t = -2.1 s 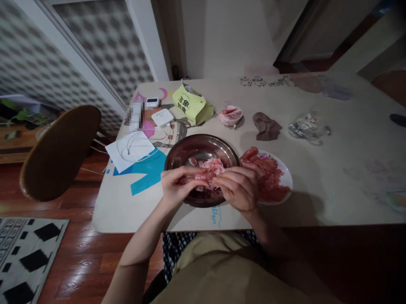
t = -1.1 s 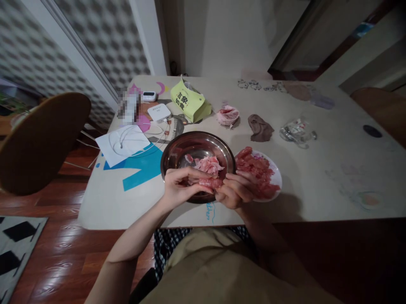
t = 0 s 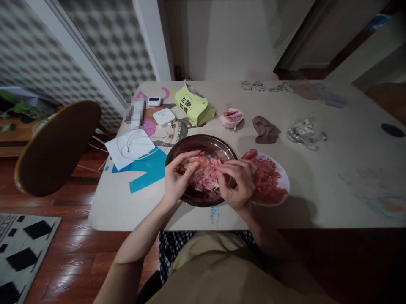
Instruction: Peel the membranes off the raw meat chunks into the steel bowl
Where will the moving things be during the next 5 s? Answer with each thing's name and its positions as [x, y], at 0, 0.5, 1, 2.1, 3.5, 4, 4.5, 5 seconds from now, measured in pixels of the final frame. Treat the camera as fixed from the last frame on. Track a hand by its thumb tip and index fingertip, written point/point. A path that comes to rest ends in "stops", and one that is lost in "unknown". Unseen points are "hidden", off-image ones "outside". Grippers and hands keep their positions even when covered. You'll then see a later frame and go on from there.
small pink flesh piece: [199, 160] [201, 157] [204, 150] [223, 167] [271, 174] hidden hidden hidden
left hand: [200, 163]/[199, 153] [205, 167]/[200, 151] [205, 156]/[199, 143] [213, 170]/[205, 153] [207, 174]/[213, 160] [196, 170]/[200, 155] [186, 167]/[192, 156] [193, 162]/[199, 163]
right hand: [221, 171]/[218, 172] [214, 167]/[215, 169] [213, 170]/[215, 172] [229, 170]/[226, 162] [277, 178]/[267, 168] [252, 160]/[246, 150] [250, 164]/[244, 158] [214, 174]/[208, 178]

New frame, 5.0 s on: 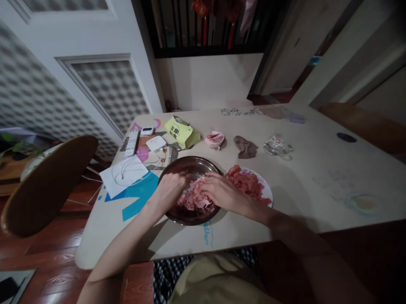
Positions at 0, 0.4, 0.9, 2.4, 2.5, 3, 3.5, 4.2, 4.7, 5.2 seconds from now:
large pink chunk with white membrane: [214, 139] [214, 139] [212, 141] [196, 173] [198, 174] [199, 176] [196, 185] stops
left hand: [182, 182]/[188, 182] [184, 187]/[190, 190] [186, 190]/[195, 188] [189, 176]/[193, 161] [190, 177]/[196, 162] [192, 185]/[201, 169] [189, 198]/[200, 189] [186, 196]/[200, 187] [181, 189]/[194, 184] [190, 189]/[191, 173]
right hand: [202, 192]/[197, 196] [209, 153]/[207, 150] [210, 147]/[209, 140] [198, 179]/[197, 159] [198, 179]/[197, 160] [199, 182]/[196, 169] [204, 191]/[196, 186] [204, 199]/[198, 187] [204, 191]/[198, 178] [204, 187]/[202, 172]

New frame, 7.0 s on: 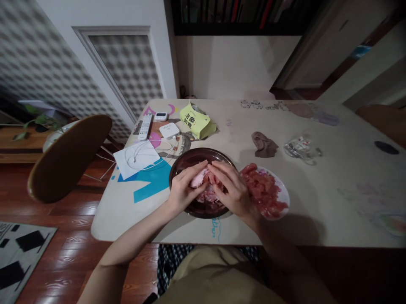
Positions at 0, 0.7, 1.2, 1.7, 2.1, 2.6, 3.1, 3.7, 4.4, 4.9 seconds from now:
large pink chunk with white membrane: [204, 177] [240, 190] [267, 197] [272, 197] [271, 195] [266, 196] [260, 192] [247, 189] [212, 182] [200, 181]
left hand: [207, 181]/[208, 164] [241, 201]/[252, 178] [266, 207]/[280, 193] [269, 205]/[281, 195] [268, 203]/[279, 193] [269, 203]/[276, 194] [262, 197]/[272, 189] [249, 186]/[252, 178] [211, 180]/[210, 171] [197, 177]/[196, 169]
right hand: [217, 179]/[209, 165] [251, 195]/[264, 189] [281, 211]/[297, 198] [287, 202]/[298, 192] [288, 204]/[298, 190] [287, 198]/[291, 192] [289, 188]/[285, 182] [288, 196]/[282, 189] [232, 188]/[226, 187] [218, 179]/[212, 182]

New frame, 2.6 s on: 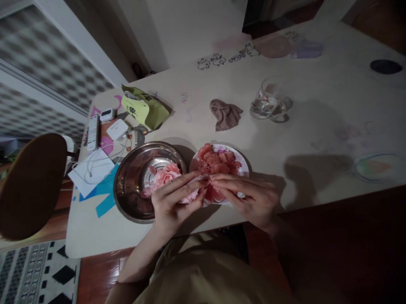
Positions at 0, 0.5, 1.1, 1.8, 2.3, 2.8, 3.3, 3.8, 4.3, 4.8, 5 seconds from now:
large pink chunk with white membrane: [192, 190] [186, 188] [167, 190] [130, 192] [128, 190] [139, 190] [144, 191] [146, 190] [148, 191] [147, 191] [144, 191]
left hand: [204, 193]/[206, 183] [195, 189]/[196, 181] [173, 184]/[169, 176] [129, 190]/[123, 181] [122, 188]/[121, 179] [132, 192]/[136, 176] [143, 194]/[147, 186] [144, 196]/[148, 188] [145, 196]/[149, 190] [144, 195]/[149, 188] [142, 198]/[137, 186]
right hand: [219, 185]/[212, 181] [231, 167]/[224, 163] [239, 173]/[231, 167] [156, 191]/[147, 193] [147, 182]/[142, 187] [152, 189]/[148, 191] [154, 193]/[149, 193] [154, 195]/[150, 192] [160, 196]/[151, 195] [160, 192]/[151, 189] [160, 192]/[150, 190]

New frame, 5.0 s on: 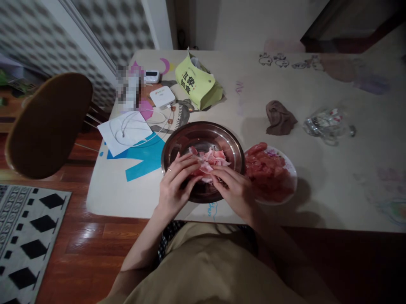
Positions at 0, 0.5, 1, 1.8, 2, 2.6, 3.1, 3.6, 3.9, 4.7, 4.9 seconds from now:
large pink chunk with white membrane: [201, 171] [195, 171] [192, 170] [190, 176] [190, 176] [195, 176] [201, 172] [202, 161] [200, 146] [202, 142] [200, 142]
pink flesh strip with thin membrane: hidden hidden hidden hidden hidden [211, 178] [215, 175] [216, 169] [217, 166] [230, 166] [229, 168]
left hand: [199, 177]/[201, 164] [188, 174]/[195, 158] [189, 175]/[189, 161] [192, 175]/[196, 164] [193, 179]/[202, 161] [190, 173]/[205, 159] [199, 175]/[208, 161] [191, 160]/[209, 149] [189, 148]/[200, 133] [200, 154]/[218, 141] [215, 158]/[223, 156]
right hand: [215, 176]/[206, 171] [203, 177]/[194, 156] [203, 176]/[191, 161] [197, 175]/[192, 174] [197, 176]/[192, 179] [205, 178]/[200, 179] [214, 174]/[205, 178] [225, 169]/[212, 169] [224, 166]/[213, 165] [230, 165]/[224, 167] [230, 166]/[222, 169]

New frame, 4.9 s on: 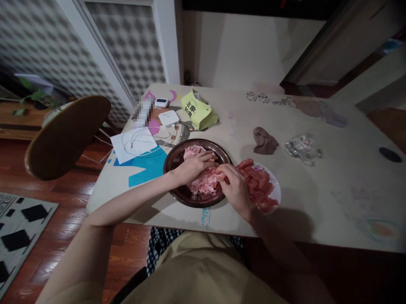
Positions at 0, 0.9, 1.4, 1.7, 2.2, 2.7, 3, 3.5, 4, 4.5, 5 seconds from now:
pink flesh strip with thin membrane: [220, 177] [213, 158] [210, 162] [208, 163] [209, 167] [209, 168] [207, 166] [208, 169] [209, 167] [207, 167] [205, 163]
left hand: [209, 169]/[216, 168] [202, 165]/[213, 147] [205, 163]/[211, 154] [202, 164]/[209, 153] [209, 169]/[211, 169] [209, 172]/[210, 172] [202, 163]/[208, 161] [207, 170]/[212, 167] [208, 169]/[208, 165] [208, 170]/[207, 168] [204, 164]/[205, 162]
right hand: [222, 176]/[215, 177] [210, 162]/[211, 154] [216, 167]/[211, 159] [216, 165]/[220, 159] [215, 169]/[210, 165] [214, 170]/[214, 162] [215, 170]/[214, 163] [213, 171]/[212, 166] [218, 169]/[213, 163] [214, 169]/[211, 166] [221, 166]/[213, 166]

